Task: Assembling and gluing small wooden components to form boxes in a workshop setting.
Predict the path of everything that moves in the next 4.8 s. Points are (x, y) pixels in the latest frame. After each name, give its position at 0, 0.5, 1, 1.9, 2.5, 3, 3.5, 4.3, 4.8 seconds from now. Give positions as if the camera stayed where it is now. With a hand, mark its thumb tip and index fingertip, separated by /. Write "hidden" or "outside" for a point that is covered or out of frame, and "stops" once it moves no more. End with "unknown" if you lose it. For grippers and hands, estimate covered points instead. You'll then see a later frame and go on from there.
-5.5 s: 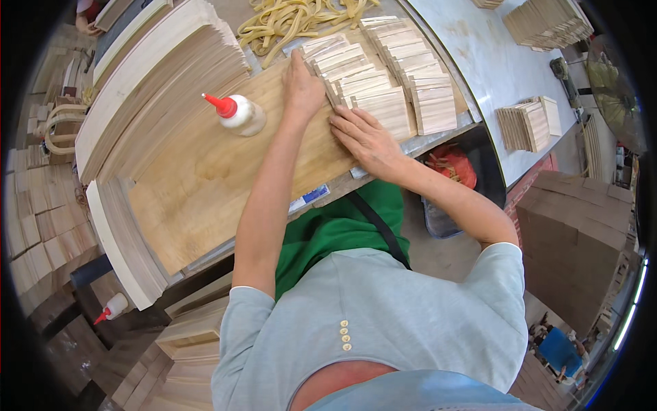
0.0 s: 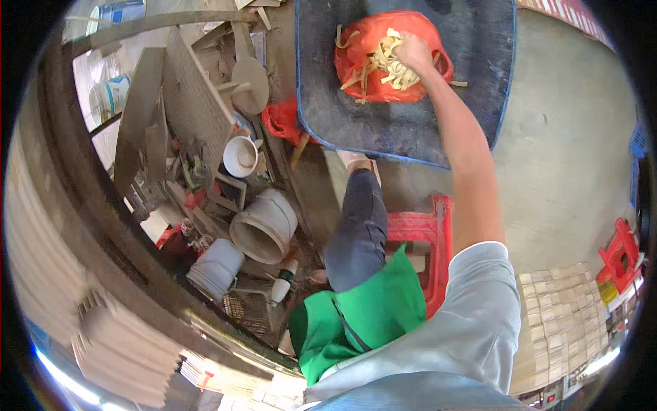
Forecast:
bunch of yellow rubber bands: (395, 62) (419, 51) (558, 61) (235, 332) (187, 356) stops
right hand: (397, 46)/(397, 37) (423, 42)/(424, 27) unknown

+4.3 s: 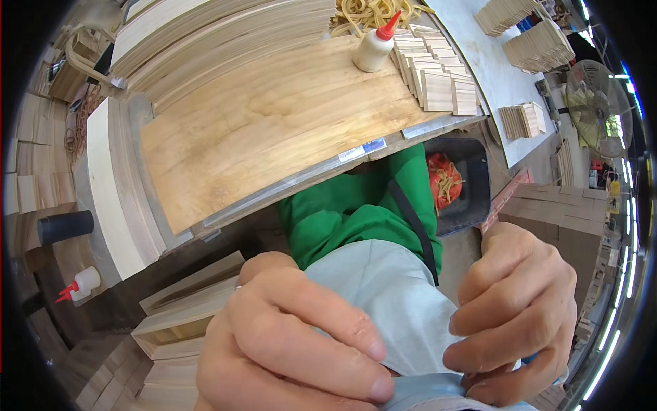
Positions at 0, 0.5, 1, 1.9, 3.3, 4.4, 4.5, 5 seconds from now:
white glue bottle with red nozzle: (374, 49) (374, 49) (373, 47) (372, 38) (372, 38) (373, 33) (373, 32) (338, 94)
long wooden board with a knot: hidden outside outside outside (286, 106) (272, 104) stops
long pale wooden board: hidden hidden hidden outside (316, 138) (279, 146) stops
left hand: outside (124, 71)/(108, 70) (111, 59)/(89, 76) (129, 42)/(110, 54) (239, 213)/(204, 199) (262, 160)/(238, 129) (272, 158)/(252, 127) (359, 107)/(337, 82)
right hand: (446, 376)/(466, 394) outside (372, 55)/(373, 29) outside (393, 143)/(391, 116) (363, 44)/(382, 25) (363, 44)/(381, 26) (356, 112)/(341, 69)

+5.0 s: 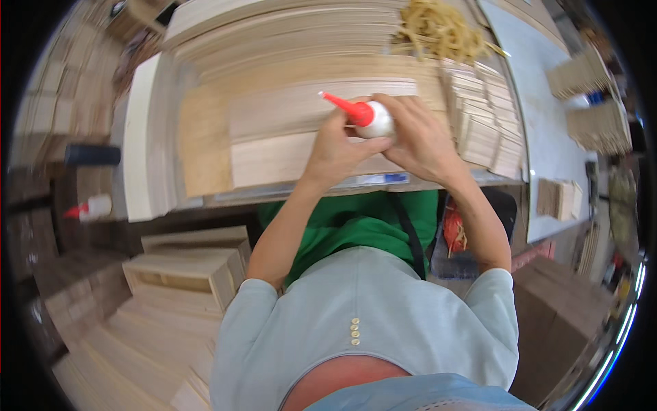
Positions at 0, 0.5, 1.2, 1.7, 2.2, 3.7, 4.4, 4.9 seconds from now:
white glue bottle with red nozzle: (371, 118) (367, 104) (283, 52) (268, 55) (267, 59) (465, 65) (279, 90) (263, 101)
left hand: (385, 138)/(373, 106) (355, 113)/(352, 102) (294, 167)/(275, 122) (294, 168)/(275, 122) unknown
right hand: (384, 141)/(378, 94) (396, 112)/(381, 92) (280, 61)/(282, 40) (262, 62)/(264, 51) (257, 70)/(268, 44) (456, 69)/(468, 54) (270, 100)/(282, 71) (252, 117)/(264, 84)

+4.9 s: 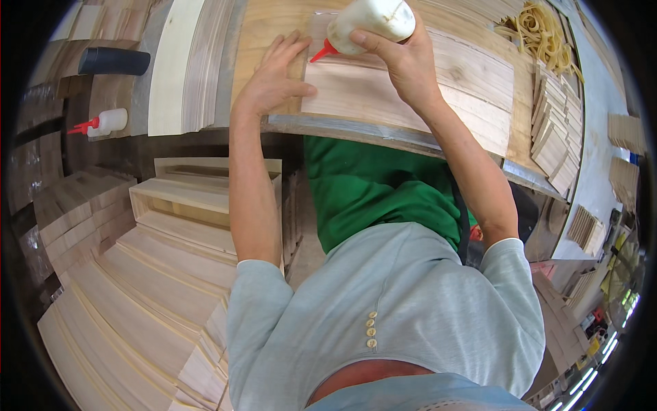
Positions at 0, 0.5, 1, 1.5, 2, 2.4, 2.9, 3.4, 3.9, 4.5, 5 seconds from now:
white glue bottle with red nozzle: (370, 23) (472, 55) (555, 115) (580, 143) (575, 118) (560, 103) (563, 128) (557, 156) (554, 183) (567, 160) (548, 169)
left hand: (309, 92)/(310, 41) (306, 90)/(307, 40) (294, 92)/(302, 40) (326, 86)/(330, 33) (410, 115)/(437, 66) unknown
right hand: (356, 34)/(376, 5) (461, 62)/(476, 36) (547, 120)/(560, 103) (586, 150)/(584, 132) (584, 127)/(587, 116) (565, 97)/(568, 95) (567, 125)/(572, 119) (558, 156)/(562, 148) (557, 184)/(560, 174) (574, 168)/(573, 152) (552, 171)/(553, 162)

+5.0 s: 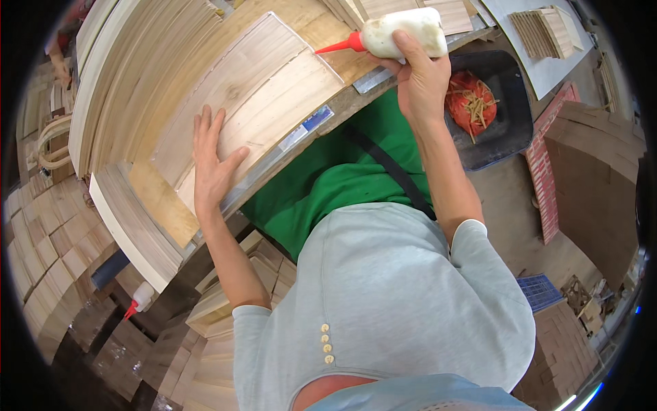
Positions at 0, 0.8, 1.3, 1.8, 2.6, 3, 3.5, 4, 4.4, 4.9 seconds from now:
white glue bottle with red nozzle: (400, 35) (431, 61) (221, 42) (136, 225) (135, 189) (127, 169) (120, 147) outside outside (206, 6)
left hand: (244, 152)/(223, 111) (247, 149)/(225, 109) (260, 133)/(237, 99) (248, 130)/(234, 97) (248, 131)/(237, 96) (253, 131)/(241, 97) (259, 130)/(240, 99) (257, 141)/(236, 107) (179, 175)/(158, 161) (139, 221)/(125, 231)
right hand: (400, 32)/(402, 20) (432, 61)/(429, 47) (225, 40)/(219, 20) (143, 221)/(128, 216) (135, 199)/(119, 178) (121, 181)/(108, 157) (121, 157)/(104, 131) outside outside (245, 24)/(226, 13)

